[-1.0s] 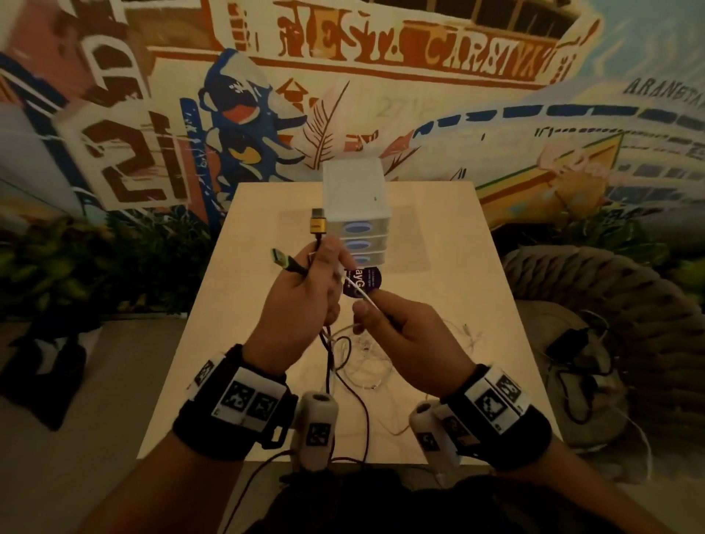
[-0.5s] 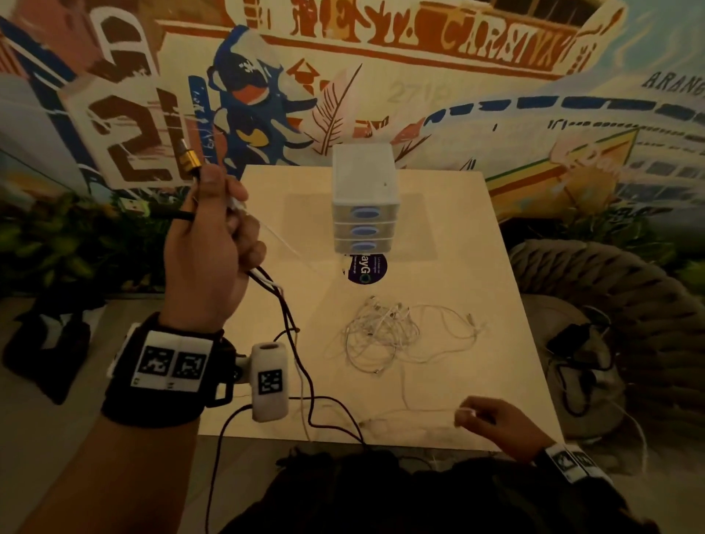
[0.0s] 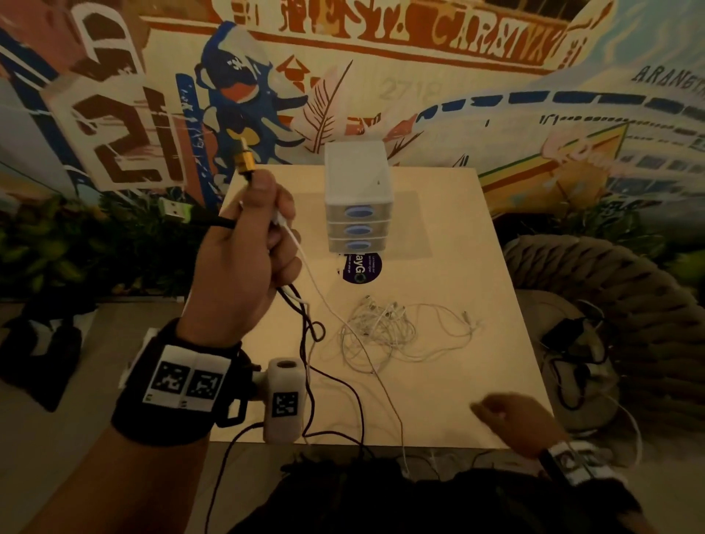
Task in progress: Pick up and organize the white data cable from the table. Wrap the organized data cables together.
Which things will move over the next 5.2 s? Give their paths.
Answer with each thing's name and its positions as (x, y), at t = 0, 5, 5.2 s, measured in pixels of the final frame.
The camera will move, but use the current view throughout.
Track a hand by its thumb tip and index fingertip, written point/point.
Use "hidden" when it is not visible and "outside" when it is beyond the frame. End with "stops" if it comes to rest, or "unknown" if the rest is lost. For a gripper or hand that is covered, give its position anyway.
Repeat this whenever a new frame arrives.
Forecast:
bundle of black and white cables: (259, 220) (237, 239) (258, 258)
left hand: (262, 177)/(288, 219) (257, 185)/(271, 217) (265, 214)/(285, 237)
right hand: (462, 407)/(475, 421) (415, 460)/(423, 453) (430, 399)/(439, 410)

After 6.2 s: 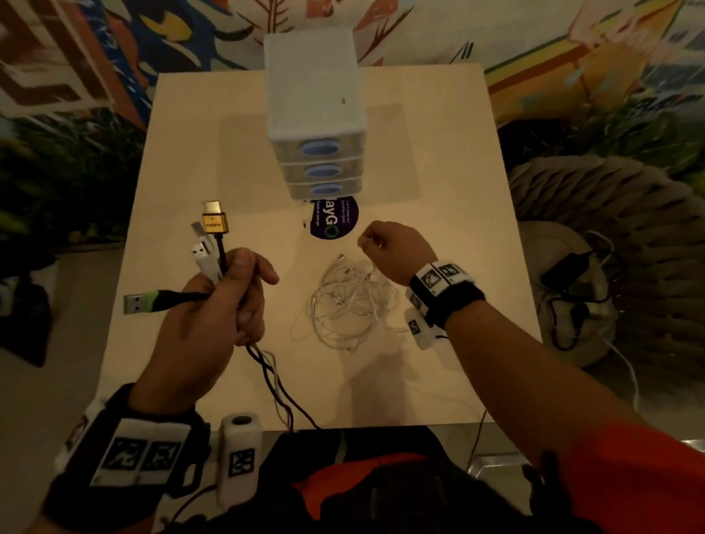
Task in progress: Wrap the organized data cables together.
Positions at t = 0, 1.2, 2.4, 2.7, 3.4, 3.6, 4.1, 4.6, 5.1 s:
bundle of black and white cables: (220, 281) (209, 329) (256, 293) (275, 276) (254, 283) (284, 294) (313, 303) (298, 289) (269, 284)
tangle of thin white cables: (348, 301) (336, 330) stops
white data cable: hidden (332, 265) (312, 252) (314, 246) (352, 250) (356, 245) (342, 249) (324, 263) (322, 288)
left hand: (242, 253)/(270, 284) (229, 305)/(257, 332) (275, 273)/(298, 259) (294, 259)/(313, 280) (270, 267)/(297, 256) (301, 282)/(323, 278) (337, 298)/(335, 300) (318, 274)/(322, 281) (285, 269)/(293, 273)
right hand: (362, 238)/(366, 243) (338, 266)/(336, 250) (325, 245)/(333, 241) (332, 251)/(333, 232) (349, 258)/(341, 262) (355, 250)/(347, 252) (341, 246)/(337, 248) (346, 257)/(332, 257) (337, 310)/(333, 294)

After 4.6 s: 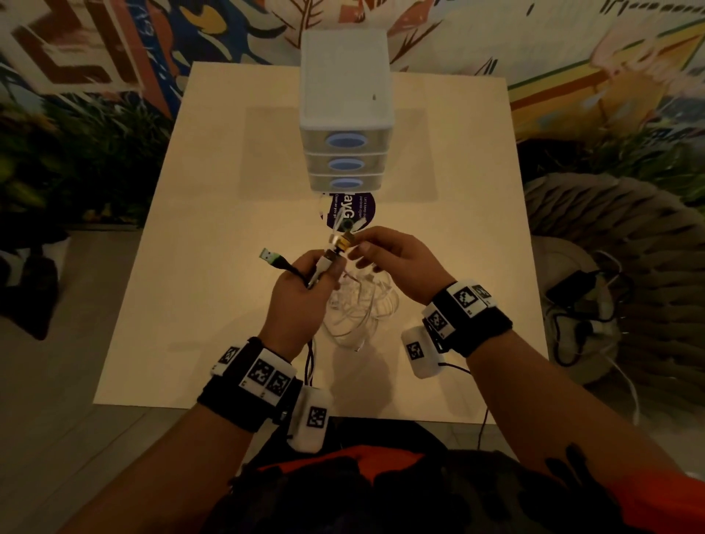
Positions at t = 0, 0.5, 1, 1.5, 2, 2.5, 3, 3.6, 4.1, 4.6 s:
bundle of black and white cables: (317, 270) (290, 262) (252, 247) (254, 226) (286, 234) (343, 262) (313, 250) (327, 255) (339, 256) (339, 268)
white data cable: (344, 248) (339, 272) (359, 243) (356, 311) (365, 328) (385, 311) (363, 280) hidden hidden hidden
left hand: (338, 257)/(341, 265) (306, 249)/(314, 254) (267, 231)/(280, 238) (261, 207)/(282, 219) (294, 216)/(314, 242) (364, 252)/(373, 296) (330, 234)/(353, 271) (361, 283)/(355, 303) (362, 262)/(352, 289) (352, 260)/(368, 308)
right hand: (365, 244)/(351, 244) (352, 296)/(348, 281) (414, 245)/(410, 252) (422, 384)/(424, 400) (404, 414)/(403, 404) (369, 209)/(337, 222) (363, 216)/(357, 206) (287, 257)/(272, 227) (309, 220)/(308, 215) (341, 232)/(323, 196)

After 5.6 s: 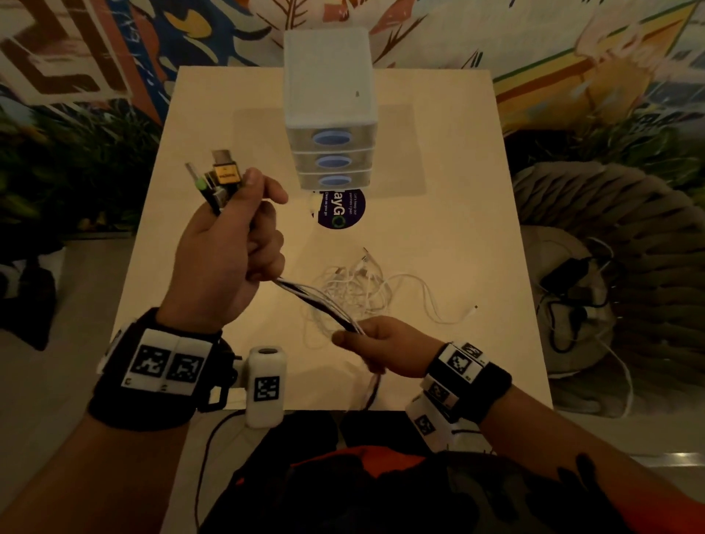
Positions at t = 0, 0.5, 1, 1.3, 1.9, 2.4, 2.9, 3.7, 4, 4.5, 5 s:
bundle of black and white cables: (237, 220) (218, 220) (228, 230) (234, 239) (217, 260) (277, 258) (283, 272) (240, 298) (259, 288) (296, 253) (311, 258)
tangle of thin white cables: (352, 292) (352, 292) (352, 292) (352, 292) (343, 298) (372, 296) (383, 300) (363, 294) stops
white USB data cable: hidden hidden hidden hidden hidden hidden hidden (347, 285) (331, 238) (338, 226) (345, 232)
left hand: (257, 176)/(284, 205) (233, 177)/(255, 205) (247, 200)/(261, 226) (258, 214)/(274, 240) (241, 238)/(261, 261) (300, 243)/(322, 260) (303, 258)/(321, 275) (259, 285)/(279, 298) (274, 271)/(298, 282) (315, 239)/(326, 232) (326, 260)/(333, 268)
right hand: (334, 335)/(372, 351) (392, 392)/(425, 411) (441, 325)/(442, 321) (378, 334)/(376, 333) (357, 326)/(356, 322) (403, 255)/(396, 255) (417, 333)/(406, 329) (343, 274)/(347, 274) (332, 221)/(333, 229) (344, 221)/(345, 223) (363, 229)/(347, 235)

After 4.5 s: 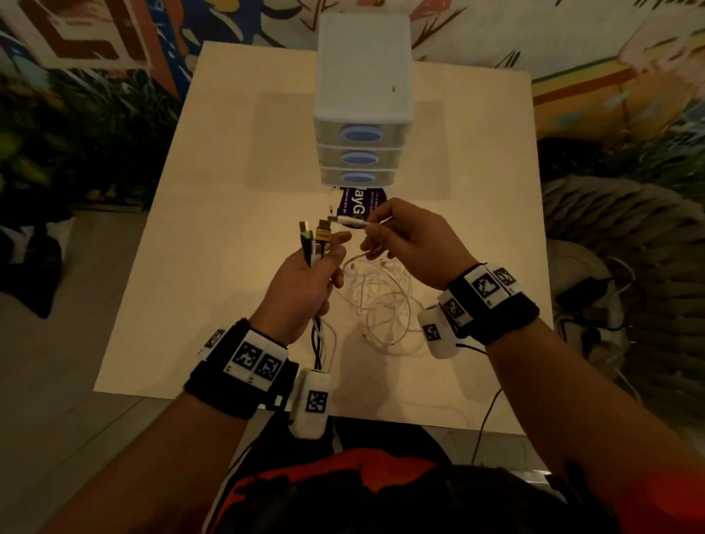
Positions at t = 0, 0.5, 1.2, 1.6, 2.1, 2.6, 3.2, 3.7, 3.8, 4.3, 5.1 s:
bundle of black and white cables: (316, 255) (331, 261) (309, 262) (301, 263) (288, 261) (314, 262) (329, 262) (318, 256) (320, 257) (292, 261) (280, 257)
tangle of thin white cables: (386, 306) (386, 306) (386, 306) (386, 298) (387, 299) (400, 295) (406, 308) stops
white USB data cable: (363, 231) (369, 238) (328, 254) (330, 260) (321, 251) (351, 240) (385, 253) (352, 226) (363, 207) (349, 253) (360, 241)
left hand: (337, 242)/(349, 236) (346, 264)/(352, 273) (319, 275)/(322, 276) (311, 277)/(315, 279) (304, 255)/(319, 248) (351, 264)/(323, 272) (357, 268)/(356, 250) (341, 244)/(346, 253) (341, 243)/(347, 254) (313, 247)/(320, 259) (295, 243)/(306, 259)
right hand: (371, 226)/(371, 228) (389, 236)/(371, 241) (379, 261)/(382, 219) (389, 258)/(394, 257) (379, 251)/(383, 265) (381, 232)/(389, 257) (407, 234)/(411, 259) (380, 261)/(369, 248) (356, 280)/(351, 257) (384, 252)/(383, 263) (407, 235)/(406, 261)

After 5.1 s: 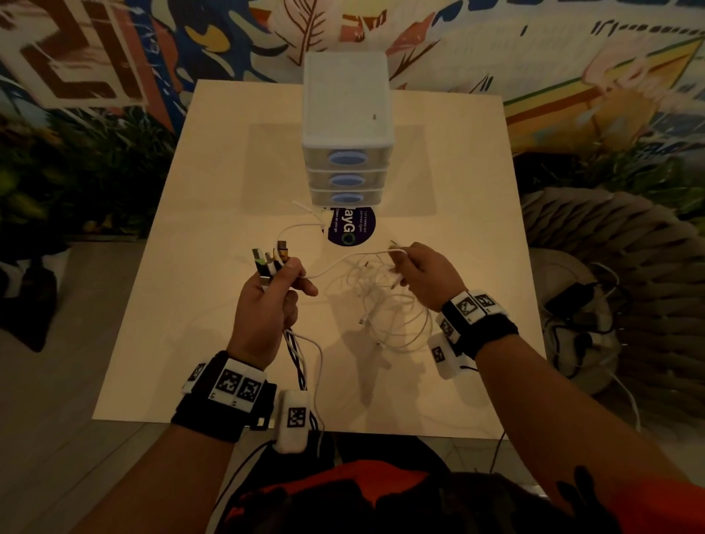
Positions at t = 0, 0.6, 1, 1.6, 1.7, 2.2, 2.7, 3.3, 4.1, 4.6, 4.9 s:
bundle of black and white cables: (274, 275) (289, 281) (319, 297) (287, 283) (284, 270) (259, 251) (270, 250) (330, 277) (289, 274) (290, 288) (306, 284)
white USB data cable: (350, 257) (387, 255) (387, 233) (369, 276) (353, 282) (319, 304) (322, 344) (344, 370) hidden hidden hidden
left hand: (289, 262)/(299, 276) (319, 271)/(322, 280) (344, 298)/(339, 316) (330, 294)/(285, 297) (322, 267)/(303, 279) (269, 228)/(279, 256) (281, 224)/(288, 281) (340, 309)/(347, 316) (306, 237)/(322, 268) (303, 248)/(313, 250) (255, 252)/(320, 234)
right hand: (395, 250)/(396, 274) (454, 237)/(441, 247) (447, 173)/(425, 178) (368, 250)/(367, 264) (348, 264)/(352, 278) (319, 306)/(336, 335) (355, 377)/(362, 377) (293, 264)/(282, 242) (305, 308)/(303, 340) (342, 311)/(362, 351) (359, 295)/(377, 335)

